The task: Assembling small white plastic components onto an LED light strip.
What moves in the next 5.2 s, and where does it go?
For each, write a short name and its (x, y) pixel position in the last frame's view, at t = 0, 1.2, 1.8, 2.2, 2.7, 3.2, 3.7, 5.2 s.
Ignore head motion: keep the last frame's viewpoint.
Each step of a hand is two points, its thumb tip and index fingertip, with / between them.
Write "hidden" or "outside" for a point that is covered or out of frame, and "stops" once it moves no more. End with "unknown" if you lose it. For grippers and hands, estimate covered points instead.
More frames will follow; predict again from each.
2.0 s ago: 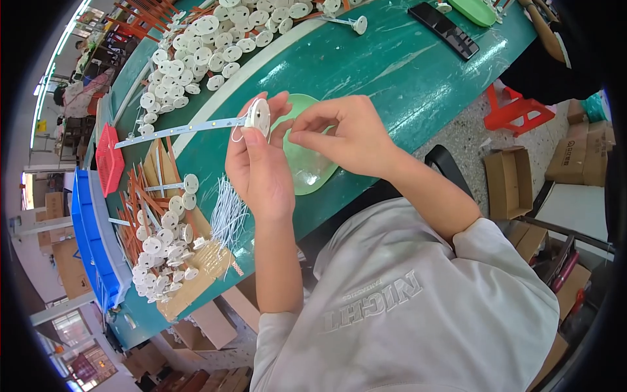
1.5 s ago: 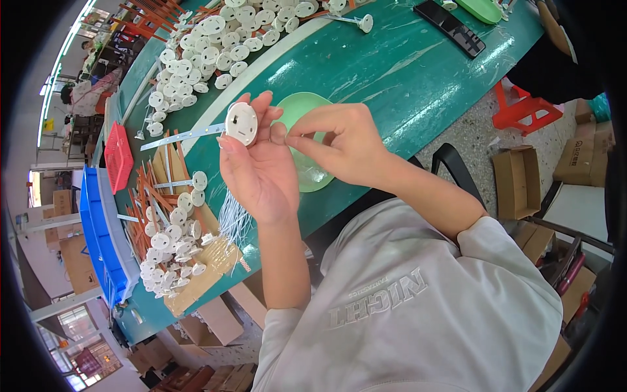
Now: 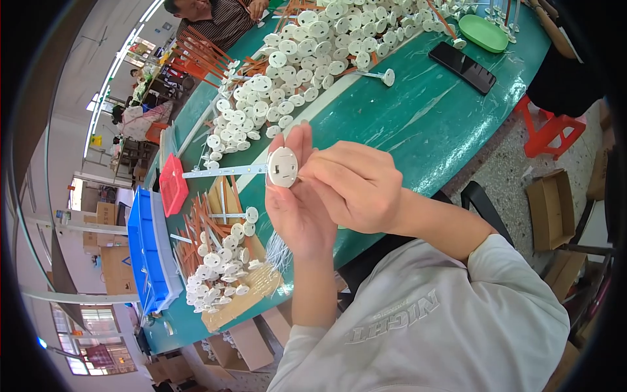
LED strip with round white base: (245, 170) (229, 187) (180, 235) (231, 219) (252, 223) (258, 263) (247, 250) (265, 179)
left hand: (272, 189)/(280, 135) (291, 208)/(299, 168) (237, 254)/(241, 230) (257, 220)/(270, 195) (268, 239)/(281, 213) (327, 255)/(318, 236) (316, 246)/(307, 226) (305, 196)/(302, 150)
right hand: (316, 174)/(312, 168) (311, 199)/(307, 195) (352, 182)/(349, 178) (339, 180)/(333, 174) (350, 270)/(343, 259) (345, 173)/(338, 167) (347, 175)/(346, 170) (338, 182)/(339, 177)

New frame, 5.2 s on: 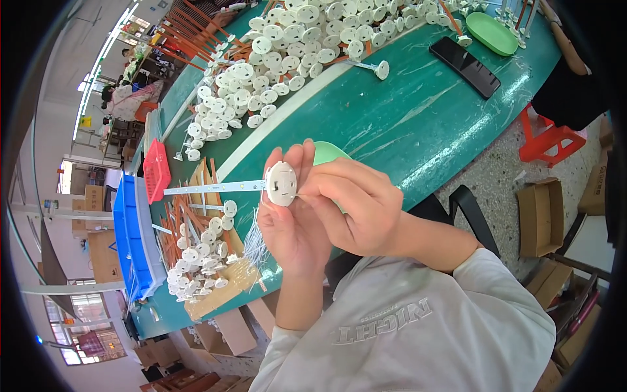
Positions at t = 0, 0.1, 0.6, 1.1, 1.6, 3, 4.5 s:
LED strip with round white base: (233, 186) (239, 186) (237, 175) (235, 175) (142, 235) hidden hidden
left hand: (274, 209)/(276, 151) (278, 206)/(280, 149) (298, 196)/(298, 144) (284, 200)/(294, 147) (205, 237)/(206, 219) (282, 268)/(268, 265) (329, 248)/(326, 219)
right hand: (311, 193)/(312, 189) (315, 190)/(315, 184) (321, 182)/(319, 177) (313, 185)/(311, 181) (348, 168)/(341, 157) (258, 77)/(246, 69) (343, 234)/(334, 233)

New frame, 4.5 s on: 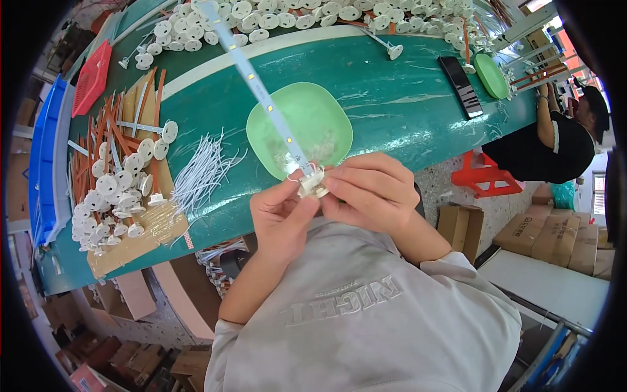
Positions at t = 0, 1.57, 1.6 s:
LED strip with round white base: (265, 100) (240, 117) (241, 113)
left hand: (306, 203)/(308, 167) (290, 210)/(297, 181) (289, 210)/(291, 181)
right hand: (328, 189)/(332, 184) (322, 195)/(316, 186) (320, 196)/(315, 186)

